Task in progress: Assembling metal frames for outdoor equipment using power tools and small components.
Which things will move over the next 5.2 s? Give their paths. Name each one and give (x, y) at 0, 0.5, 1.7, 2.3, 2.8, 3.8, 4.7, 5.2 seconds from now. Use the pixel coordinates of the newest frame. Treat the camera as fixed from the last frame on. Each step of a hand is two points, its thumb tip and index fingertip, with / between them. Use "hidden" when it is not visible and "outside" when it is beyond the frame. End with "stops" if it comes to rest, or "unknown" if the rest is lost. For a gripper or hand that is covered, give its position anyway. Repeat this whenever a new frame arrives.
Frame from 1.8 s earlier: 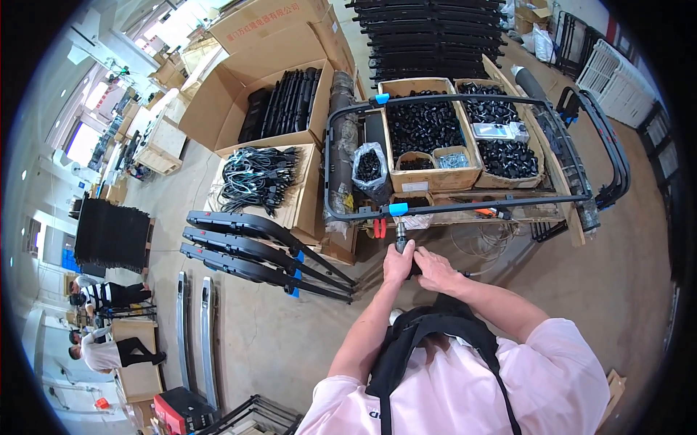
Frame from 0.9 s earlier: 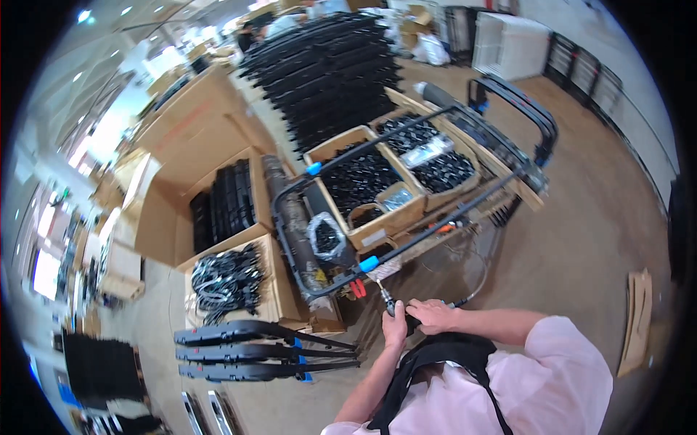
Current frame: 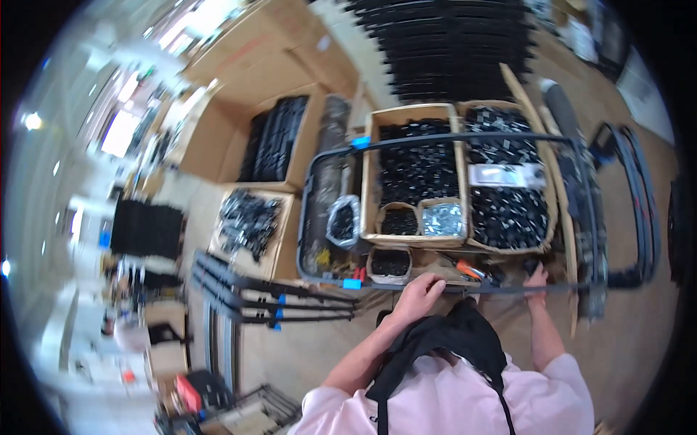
plastic bag of small black parts: (343, 222) (343, 222) (361, 216) (360, 214) (362, 213) (360, 217) (346, 221) (344, 225)
left hand: (437, 283)/(437, 279) (348, 261)/(350, 260) (339, 220)/(334, 218) (342, 207)/(340, 209) (345, 206)/(343, 207) (345, 211)/(345, 213) (337, 230)/(336, 230) (340, 235)/(331, 223)
right hand: (525, 277)/(538, 259) (530, 306)/(532, 293) (344, 203)/(344, 203) (349, 197)/(346, 193) (365, 192)/(365, 187) (360, 195)/(362, 192) (369, 234)/(361, 221) (368, 244)/(362, 240)

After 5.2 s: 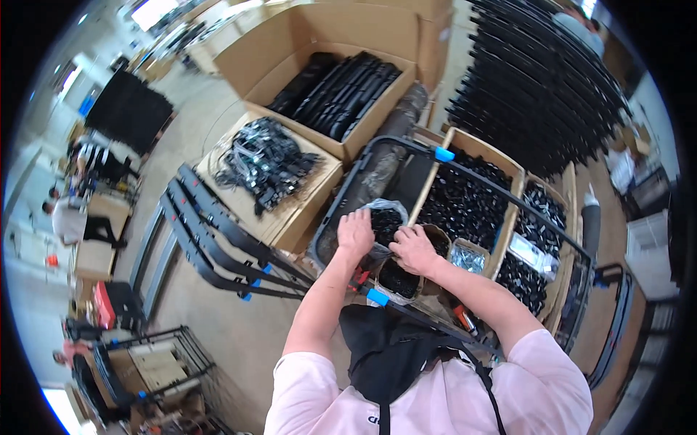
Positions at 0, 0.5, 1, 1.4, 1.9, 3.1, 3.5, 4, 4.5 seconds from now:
left hand: (368, 229)/(365, 213) (381, 229)/(381, 212) (484, 269)/(486, 267) (490, 286)/(494, 279) (499, 281)/(494, 278) (181, 283)/(177, 273) (184, 248)/(185, 226) (175, 256)/(173, 241) (389, 313)/(399, 307)
right hand: (398, 257)/(395, 249) (448, 305)/(447, 297) (517, 301)/(515, 297) (504, 288)/(504, 285) (505, 288)/(507, 278) (518, 297)/(522, 287) (444, 343)/(447, 336) (507, 325)/(513, 319) (531, 250)/(535, 243)

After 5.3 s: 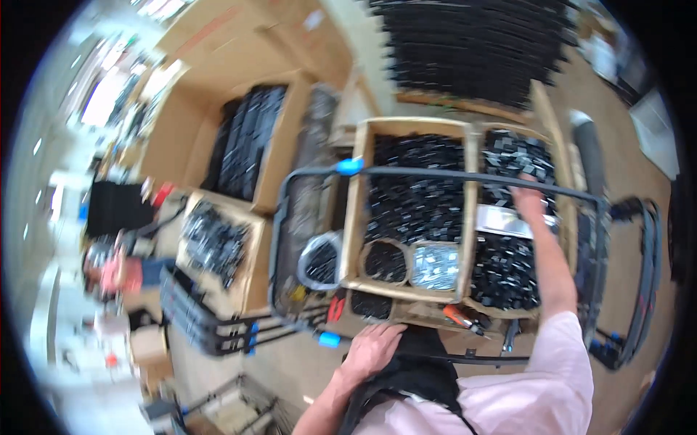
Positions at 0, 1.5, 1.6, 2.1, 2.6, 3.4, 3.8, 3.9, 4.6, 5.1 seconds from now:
black threaded knob: hidden (318, 377) (326, 382) (432, 361) (445, 353) (458, 357) hidden hidden hidden hidden
black threaded knob: hidden (318, 388) (336, 391) (498, 356) (525, 317) (488, 167) hidden hidden hidden hidden
left hand: (398, 338)/(402, 328) (318, 370)/(332, 368) (325, 375)/(336, 375) (425, 364)/(429, 359) (443, 361)/(449, 350) (449, 364)/(460, 357) (465, 357)/(469, 350) (473, 353)/(478, 348) (472, 347)/(480, 337) (470, 341)/(471, 328)
right hand: (513, 186)/(521, 180) (312, 389)/(320, 374) (334, 391)/(342, 381) (495, 363)/(502, 350) (520, 324)/(522, 310) (490, 175)/(484, 162) (490, 151)/(482, 140) (492, 137)/(489, 126) (481, 121)/(487, 112) (479, 136)/(489, 132)

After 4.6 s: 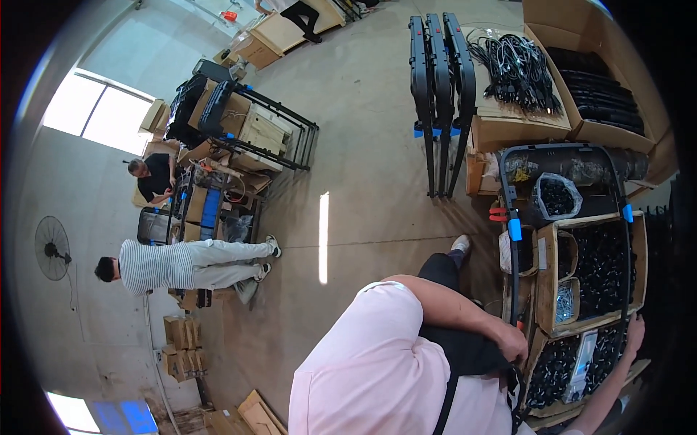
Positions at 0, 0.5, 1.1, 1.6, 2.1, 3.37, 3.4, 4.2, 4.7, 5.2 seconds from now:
black metal frame with blue clips: (515, 304) (515, 304) (515, 304) (515, 304) (515, 304) (515, 304) (515, 304) (515, 304) (509, 301) (502, 310)
left hand: (510, 361)/(515, 362) (510, 356)/(517, 351) (515, 360)/(519, 359) (516, 357)/(524, 352) (513, 360)/(520, 362) (502, 364)/(508, 350) (502, 363)/(510, 350) (502, 361)/(506, 354) (509, 176)/(510, 156) (517, 155)/(516, 144)
right hand: (635, 301)/(637, 305) (631, 303)/(631, 310) (624, 311)/(632, 306) (635, 315)/(636, 312) (635, 312)/(636, 310) (621, 325)/(624, 322) (621, 322)/(624, 318) (619, 308)/(624, 310) (506, 361)/(519, 356) (500, 369)/(502, 374)

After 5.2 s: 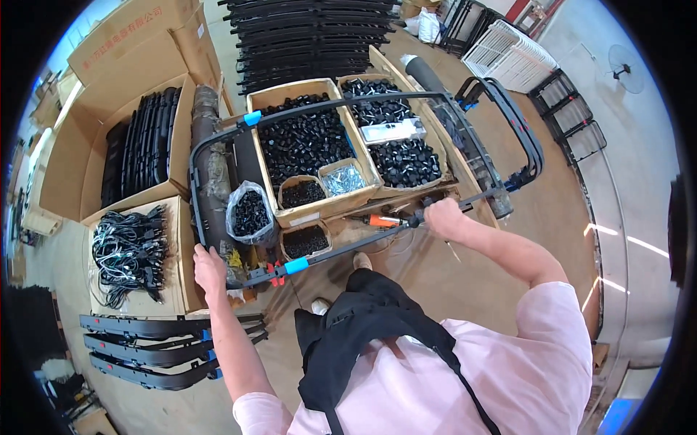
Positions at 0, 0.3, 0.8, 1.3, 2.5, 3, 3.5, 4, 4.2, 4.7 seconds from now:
black threaded knob: hidden hidden hidden (420, 167) (500, 185) (497, 184) (494, 185) hidden hidden hidden
left hand: (211, 247)/(200, 247) (212, 245)/(204, 248) (224, 236)/(208, 229) (423, 231)/(409, 224) (406, 243)/(397, 226) (407, 242)/(401, 226) (405, 239)/(405, 225) (417, 234)/(411, 231) (424, 229)/(415, 230) (412, 235)/(412, 225)
right hand: (426, 224)/(430, 220) (417, 226)/(423, 220) (409, 215)/(427, 216) (417, 173)/(418, 169) (497, 197)/(496, 190) (492, 189)/(495, 191) (490, 192)/(500, 196) (506, 196)/(505, 187) (504, 191)/(505, 186) (499, 191)/(502, 186)

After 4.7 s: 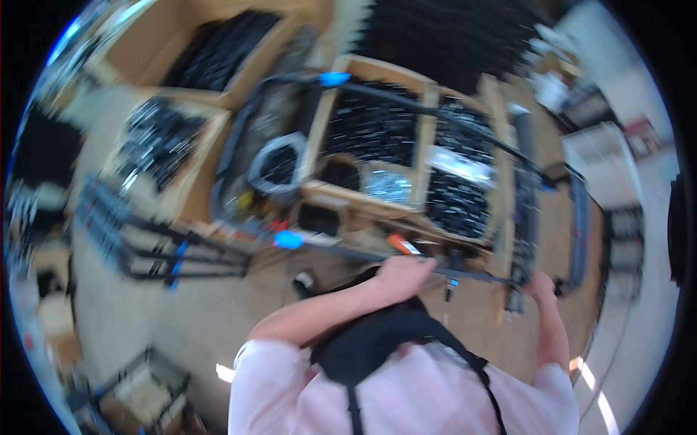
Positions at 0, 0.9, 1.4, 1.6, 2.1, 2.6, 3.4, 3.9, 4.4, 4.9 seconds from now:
black threaded knob: hidden hidden (471, 206) (494, 192) (539, 157) (535, 153) (534, 159) (532, 159) (522, 158) (525, 156)
left hand: (419, 278)/(425, 269) (429, 277)/(432, 261) (420, 281)/(423, 264) (422, 276)/(427, 258) (413, 287)/(414, 266) (418, 287)/(420, 263) (411, 292)/(414, 276) (418, 281)/(423, 263) (417, 284)/(423, 263) (250, 198)/(234, 179)
right hand: (525, 288)/(531, 285) (448, 220)/(455, 218) (447, 224)/(449, 217) (471, 206)/(472, 200) (532, 163)/(532, 157) (528, 157)/(530, 157) (537, 165)/(536, 163) (534, 164)/(533, 163) (519, 162)/(525, 166) (423, 277)/(431, 267)

